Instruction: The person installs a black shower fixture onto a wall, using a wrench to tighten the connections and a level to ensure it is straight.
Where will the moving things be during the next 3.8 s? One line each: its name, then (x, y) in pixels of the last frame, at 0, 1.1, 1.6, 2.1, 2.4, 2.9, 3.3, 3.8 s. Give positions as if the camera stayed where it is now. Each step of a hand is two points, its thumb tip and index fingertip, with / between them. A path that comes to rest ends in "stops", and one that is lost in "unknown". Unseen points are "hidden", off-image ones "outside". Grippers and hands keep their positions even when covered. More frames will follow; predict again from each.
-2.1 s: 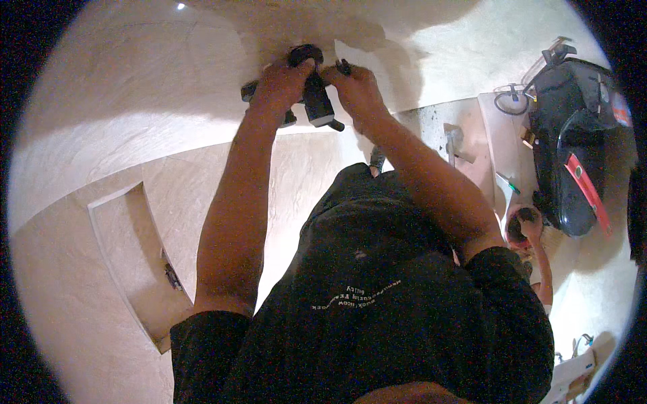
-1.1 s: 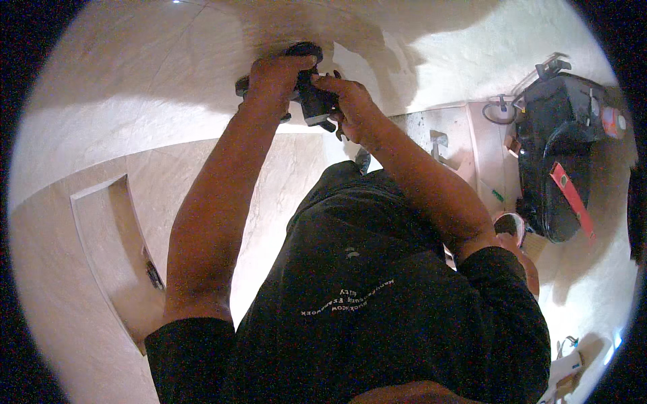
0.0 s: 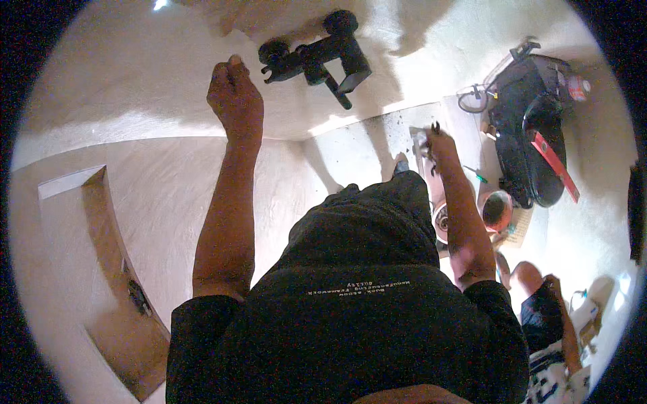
dark open-ended wrench: (435, 146) (385, 262) (383, 255) (409, 260) (415, 254) (418, 248) (398, 239) (402, 247)
left hand: (243, 67)/(249, 70) (355, 71)/(345, 38) (265, 67)/(260, 59) (286, 38)/(301, 40) (281, 33)/(301, 29) (284, 100)/(276, 97) (308, 83)/(299, 56) (326, 134)/(321, 125)
right hand: (427, 130)/(422, 133) (373, 259)/(381, 263) (373, 249)/(380, 254) (402, 254)/(405, 254) (403, 257)/(413, 254) (408, 243)/(415, 245) (391, 233)/(396, 234) (393, 241)/(399, 241)

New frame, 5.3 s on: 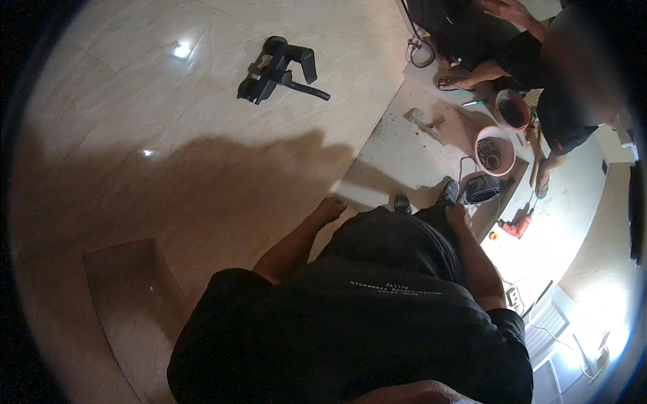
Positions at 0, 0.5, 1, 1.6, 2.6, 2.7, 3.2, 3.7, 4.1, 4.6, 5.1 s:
dark open-ended wrench: (455, 210) (453, 199) (448, 198) (443, 193) (441, 192) (441, 193) (447, 194) (447, 196) (449, 194) (474, 198) (429, 156)
left hand: (346, 205)/(343, 209) (354, 197)/(349, 195) (343, 197)/(338, 193) (336, 199)/(331, 196) (262, 86)/(259, 82) (286, 105)/(285, 102) (333, 150)/(332, 147) (325, 149)/(327, 145) (320, 146)/(315, 149) (337, 147)/(332, 152) (320, 130)/(317, 136)
right hand: (447, 208)/(454, 206) (445, 198)/(452, 195) (439, 196)/(446, 193) (436, 193)/(441, 191) (434, 191)/(439, 189) (432, 192)/(439, 190) (438, 193)/(445, 189) (437, 193)/(445, 191) (436, 192)/(442, 190) (462, 201)/(468, 200) (418, 158)/(424, 160)

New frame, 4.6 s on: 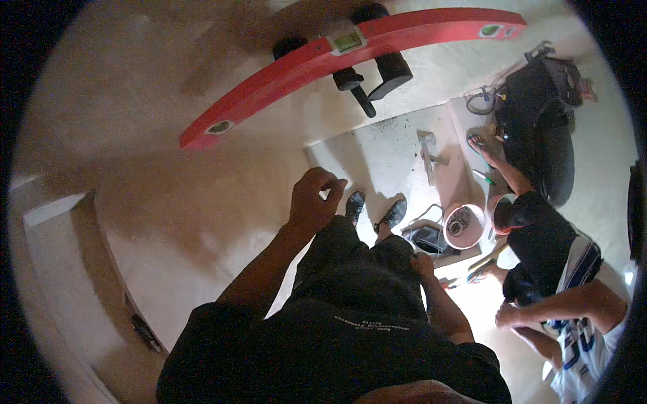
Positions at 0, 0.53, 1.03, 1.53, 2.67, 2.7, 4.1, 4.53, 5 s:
dark open-ended wrench: (420, 262) (413, 215) (402, 187) (305, 168) (324, 107) (324, 107) (319, 123) (322, 134) (325, 132)
left hand: (343, 184)/(335, 185) (339, 158)/(332, 163) (361, 177)/(356, 171) (294, 150)/(319, 144) (346, 84)/(347, 85) (347, 83)/(347, 86) (337, 98)/(333, 97) (267, 92)/(307, 84) (262, 89)/(307, 79)
right hand: (409, 257)/(414, 259) (402, 210)/(406, 213) (396, 181)/(395, 173) (415, 118)/(425, 86) (397, 65)/(391, 61) (395, 63)/(389, 60) (405, 66)/(404, 55) (428, 59)/(411, 45) (411, 59)/(408, 48)

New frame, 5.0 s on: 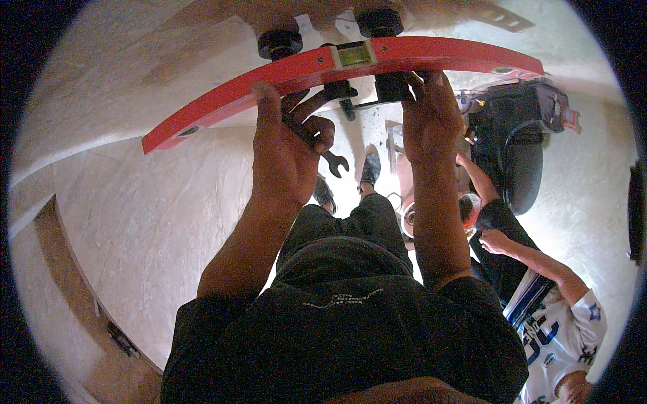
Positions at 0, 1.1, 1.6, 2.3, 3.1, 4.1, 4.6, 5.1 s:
dark open-ended wrench: (317, 144) (315, 169) (373, 190) (411, 72) (411, 17) outside outside (413, 5)
left hand: (253, 88)/(304, 79) (296, 128)/(318, 129) (365, 187)/(362, 176) (367, 116)/(367, 113) (356, 38)/(344, 23) (376, 16)/(374, 1) (366, 11)/(369, 1) (369, 10)/outside
right hand: (421, 78)/(418, 62) (444, 88)/(432, 74) (365, 199)/(371, 182) (410, 72)/(403, 66) (407, 17)/(413, 9) outside (375, 1)/(377, 0) (387, 6)/(384, 3)

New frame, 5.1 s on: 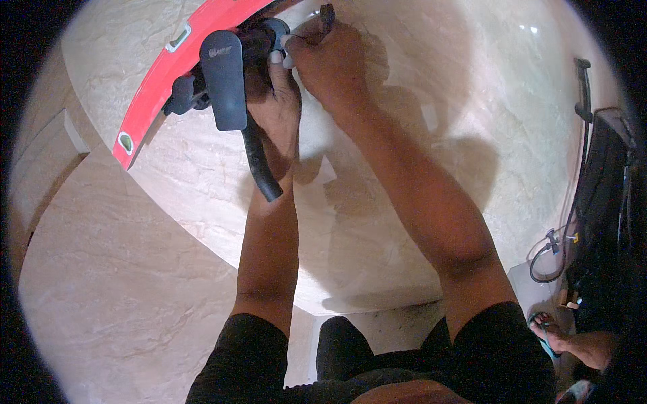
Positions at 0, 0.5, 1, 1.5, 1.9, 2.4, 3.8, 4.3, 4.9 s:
dark open-ended wrench: (326, 32) (326, 37) (321, 34) (319, 31) (319, 30) (318, 32) (371, 87) (392, 187) (454, 228)
left hand: (275, 54)/(267, 41) (281, 56)/(271, 41) (282, 55)/(270, 38) (275, 53)/(269, 37) (275, 53)/(271, 39) (274, 50)/(274, 41) (223, 119)/(196, 113) (228, 163)/(231, 160) (238, 245)/(238, 258)
right hand: (291, 43)/(294, 45) (296, 47)/(298, 37) (282, 44)/(295, 46) (281, 43)/(294, 46) (290, 35)/(297, 40) (300, 34)/(302, 40) (364, 46)/(352, 50) (382, 179)/(381, 175) (426, 213)/(439, 220)

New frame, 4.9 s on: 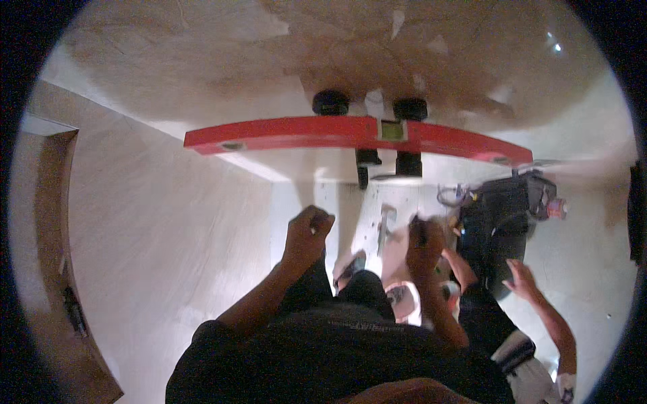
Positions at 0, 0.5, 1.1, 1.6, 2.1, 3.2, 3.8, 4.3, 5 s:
dark open-ended wrench: (420, 234) (463, 172) (464, 166) (511, 202) (574, 272) (541, 199) (375, 102) (367, 97) (333, 90)
red spirit level: (388, 133) (398, 142) (395, 138) (446, 176) (509, 236) (485, 304) stops
left hand: (331, 216)/(325, 218) (283, 156)/(265, 110) (280, 151)/(277, 106) (317, 169)/(307, 151) (482, 227)/(481, 215) (341, 153)/(330, 155) (323, 99)/(345, 105) (324, 104)/(344, 109) (296, 108)/(324, 106)
right hand: (414, 225)/(416, 227) (442, 166)/(464, 129) (444, 159)/(456, 129) (496, 198)/(502, 178) (576, 264)/(579, 244) (526, 182)/(531, 171) (380, 113)/(381, 103) (388, 111)/(380, 97) (365, 83)/(362, 67)

